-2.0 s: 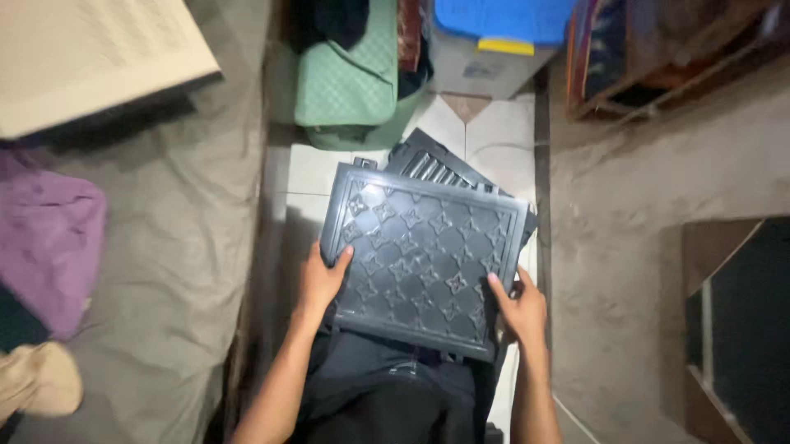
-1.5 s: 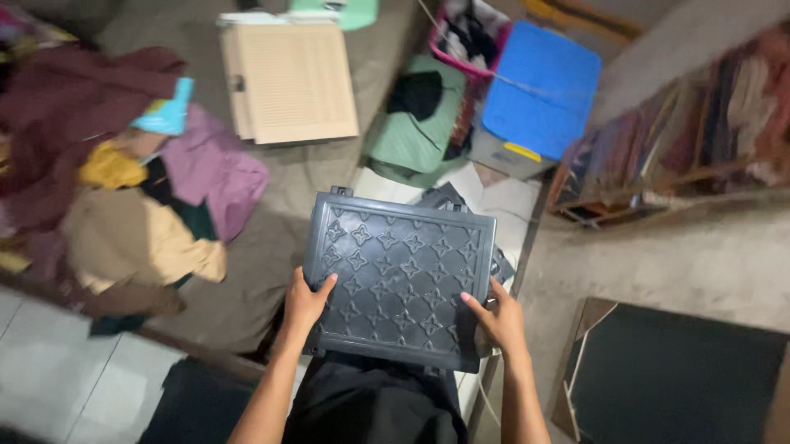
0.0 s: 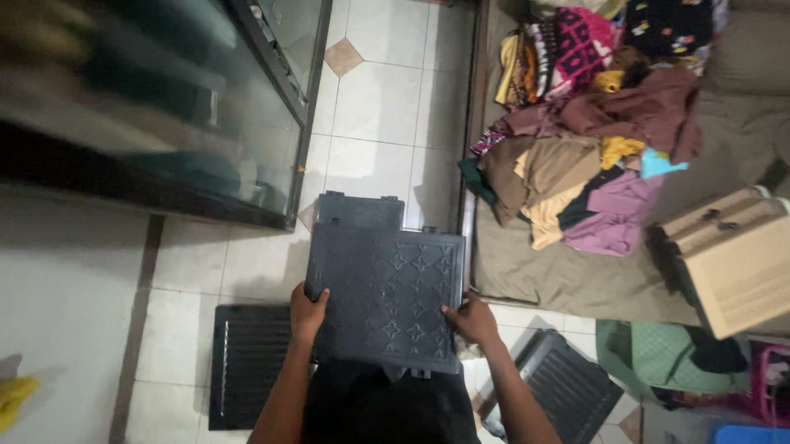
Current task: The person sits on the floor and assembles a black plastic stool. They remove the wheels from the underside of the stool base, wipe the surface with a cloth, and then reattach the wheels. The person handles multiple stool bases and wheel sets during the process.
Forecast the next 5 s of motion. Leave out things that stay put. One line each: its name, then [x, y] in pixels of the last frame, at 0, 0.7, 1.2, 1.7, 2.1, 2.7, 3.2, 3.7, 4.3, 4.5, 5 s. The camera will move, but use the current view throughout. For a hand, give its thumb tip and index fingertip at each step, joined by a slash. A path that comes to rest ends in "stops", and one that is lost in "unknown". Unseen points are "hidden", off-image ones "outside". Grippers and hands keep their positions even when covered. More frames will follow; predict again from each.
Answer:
black star-patterned plastic panel: [385, 298] [365, 239] [361, 239] [363, 234] [363, 234] [363, 234] hidden hidden hidden hidden hidden
grey wiping cloth: [467, 345] [414, 268] [408, 274] [403, 293] [441, 302] hidden hidden hidden hidden hidden hidden
left hand: [327, 290]/[313, 286] [331, 236]/[322, 233] [335, 246]/[318, 234] [375, 259]/[365, 256] [423, 276]/[421, 270] [517, 377]/[513, 362] [488, 437]/[483, 430] [543, 427]/[537, 418] [563, 422]/[557, 413] [549, 415]/[544, 406] [553, 391]/[563, 382]
right hand: [443, 309]/[462, 299] [402, 251]/[418, 245] [401, 258]/[412, 245] [404, 272]/[404, 274] [455, 288]/[450, 291] outside outside outside outside outside [530, 432]/[517, 440]

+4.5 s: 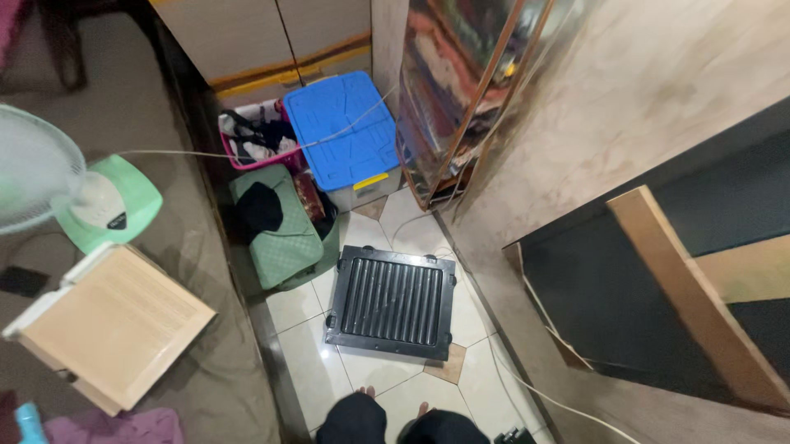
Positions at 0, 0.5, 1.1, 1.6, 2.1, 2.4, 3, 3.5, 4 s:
black ribbed plastic stool base: [393, 303] [392, 299] [388, 293] [386, 296] [391, 291] [399, 284] [395, 288] [392, 288] [394, 278]
grey wiping cloth: hidden hidden [450, 334] [471, 342] [480, 328] [480, 333] [460, 378] [442, 355] [463, 340]
black plastic wheel foot: hidden hidden hidden [454, 339] [464, 325] [460, 325] [462, 317] [459, 311] [460, 301]
left hand: [387, 405]/[383, 409] [376, 320]/[364, 311] [363, 316]/[363, 324] [358, 294]/[360, 297] [424, 306]/[410, 293] [435, 304]/[426, 284] [437, 298]/[425, 282] [430, 293]/[423, 275] [424, 281]/[424, 262]
right hand: [424, 405]/[441, 407] [423, 325]/[439, 324] [443, 313]/[445, 320] [468, 317]/[461, 312] [470, 304]/[464, 302] [479, 307]/[473, 307] [459, 353]/[456, 362] [442, 332]/[452, 348] [463, 316]/[475, 312]

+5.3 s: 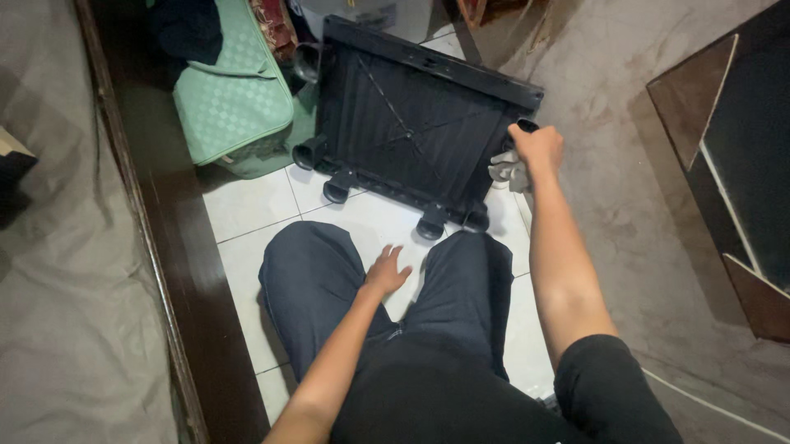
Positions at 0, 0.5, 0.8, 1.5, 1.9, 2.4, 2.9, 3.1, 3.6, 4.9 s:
black ribbed plastic stool base: [411, 133] [396, 151] [396, 151] [393, 187] [385, 200] [383, 196] [382, 196] [383, 193] [374, 195] [380, 194]
grey wiping cloth: [509, 170] [499, 215] [470, 262] [450, 304] [488, 255] [453, 258] [434, 265] [432, 269] [425, 288] hidden
black plastic wheel foot: [525, 130] [492, 203] [455, 241] [418, 289] [474, 222] [432, 221] [422, 231] [410, 237] [380, 231] [381, 257]
black plastic wheel foot: [476, 220] [460, 223] [449, 237] [419, 273] [403, 292] [404, 289] [405, 294] [404, 289] [400, 292] [416, 267]
black plastic wheel foot: [430, 227] [412, 237] [412, 237] hidden hidden [354, 282] [353, 283] [355, 277] hidden hidden
black plastic wheel foot: [336, 190] [320, 189] [320, 189] [306, 193] [296, 194] stops
left hand: [410, 270]/[400, 245] [401, 261]/[384, 245] [401, 268]/[385, 248] [396, 272]/[367, 255] [380, 279]/[348, 264] [421, 300]/[390, 282] [414, 279]/[396, 273] [405, 271]/[388, 267] [395, 233]/[369, 229] [390, 260]/[369, 250]
right hand: [512, 128]/[537, 137] [474, 179]/[491, 190] [437, 239]/[455, 244] [416, 273]/[420, 275] [488, 208]/[476, 221] [430, 228]/[445, 213] [409, 225]/[438, 229] [406, 244]/[422, 237] [403, 287]/[416, 262] [423, 282]/[419, 254]

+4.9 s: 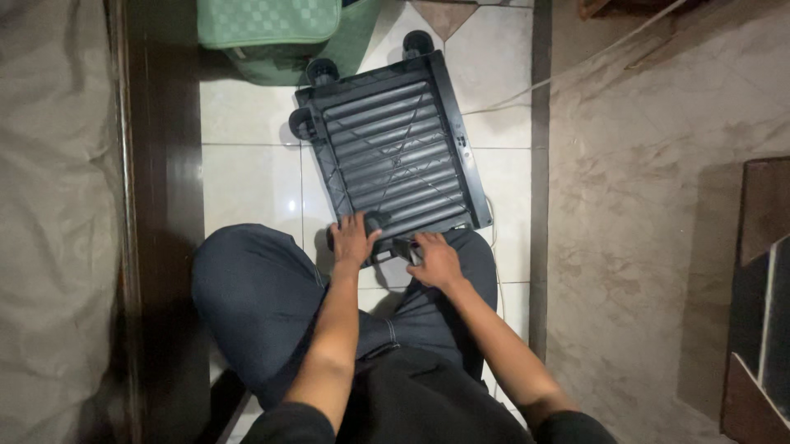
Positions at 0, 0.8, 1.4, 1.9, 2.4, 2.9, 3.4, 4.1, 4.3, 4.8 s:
grey wiping cloth: hidden [467, 313] [459, 312] [454, 312] [400, 310] [431, 299] [499, 236] [488, 297] [460, 308] [433, 315]
black plastic wheel foot: [372, 224] [391, 199] [379, 212] [363, 210] [366, 211] [407, 210] [512, 180] [459, 272] [463, 271] [444, 275]
black plastic wheel foot: [409, 250] [452, 252] [412, 253] [391, 236] [390, 241] [414, 236] [496, 201] [450, 273] [453, 275] [431, 266]
left hand: [380, 231]/[361, 212] [392, 199]/[396, 189] [385, 210]/[399, 213] [373, 214]/[370, 209] [380, 221]/[373, 210] [418, 233]/[408, 214] [477, 199]/[480, 183] [446, 283]/[465, 264] [449, 283]/[466, 259] [438, 259]/[446, 240]
right hand: [410, 267]/[416, 237] [435, 274]/[469, 248] [390, 292]/[437, 241] [377, 273]/[419, 219] [373, 262]/[403, 227] [398, 259]/[435, 218] [478, 210]/[505, 199] [443, 283]/[470, 264] [444, 284]/[463, 282] [417, 296]/[423, 299]

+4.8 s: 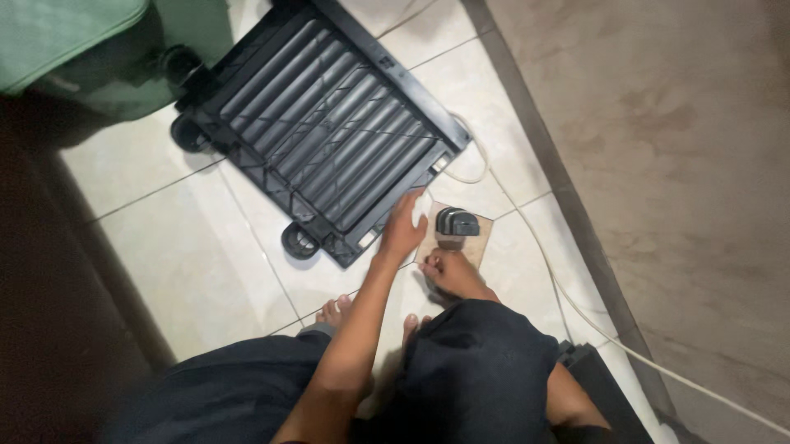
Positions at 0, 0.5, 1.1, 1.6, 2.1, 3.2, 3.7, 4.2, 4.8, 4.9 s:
grey wiping cloth: [439, 281] [385, 278] stops
black plastic wheel foot: [463, 223] [463, 223] [463, 223] [463, 223] hidden [425, 237] [429, 251] [416, 237] [471, 217] [483, 210]
black plastic wheel foot: [446, 222] [446, 222] [446, 222] [446, 222] hidden hidden hidden [408, 232] [460, 216] [470, 207]
black plastic wheel foot: [300, 239] [314, 241] [310, 244] [334, 226] [409, 221] [387, 232] [436, 242] [427, 244] [484, 223] [495, 214]
left hand: [424, 215]/[422, 188] [305, 218]/[300, 229] [302, 216]/[285, 218] [300, 214]/[283, 214] [392, 210]/[403, 215] [400, 220]/[391, 215] [439, 214]/[427, 236] [402, 221]/[408, 215] [299, 216]/[282, 201] [304, 217]/[298, 211]
right hand: [425, 268]/[434, 269] [326, 267]/[324, 224] [305, 259]/[310, 221] [326, 249]/[335, 212] [394, 241]/[411, 218] [407, 251]/[434, 220] [408, 261]/[441, 215] [412, 255]/[427, 225] [463, 224]/[492, 206] [473, 217]/[501, 198]

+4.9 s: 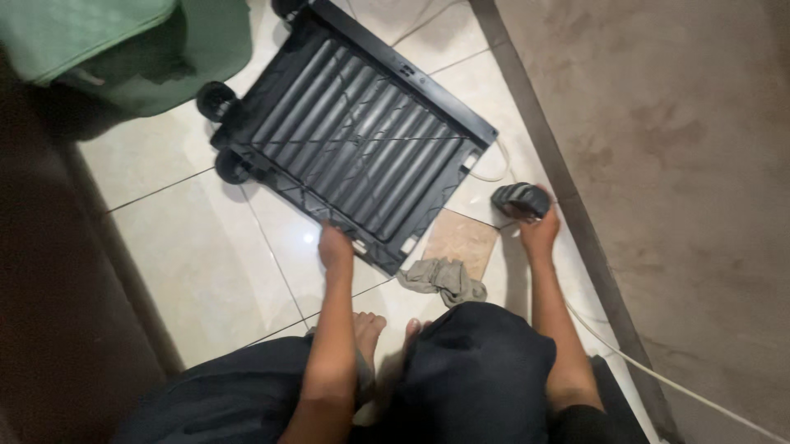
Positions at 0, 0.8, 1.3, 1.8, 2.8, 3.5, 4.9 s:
black ribbed plastic stool base: [354, 138] [396, 189] [398, 182] [401, 179] [405, 176] [393, 187] [387, 169]
black plastic wheel foot: [516, 200] [540, 173] stops
black plastic wheel foot: [501, 199] [524, 176] stops
black plastic wheel foot: [532, 202] [557, 171] stops
black plastic wheel foot: [232, 165] [330, 278] [351, 278] [366, 241] [546, 229] hidden [541, 227]
black plastic wheel foot: [215, 99] [277, 238] [292, 246] [292, 246] [292, 246] [292, 246] [274, 227]
left hand: [336, 228]/[328, 223] [380, 220]/[381, 215] [327, 255]/[327, 259] [323, 247]/[318, 255] [453, 233]/[445, 229] [282, 260]/[265, 270] [326, 249]/[307, 250]
right hand: [507, 208]/[533, 186] [431, 277]/[434, 248] [359, 286]/[348, 260] [362, 261]/[366, 240] [555, 217]/[565, 217] [365, 267]/[342, 231] [297, 246]/[278, 200]

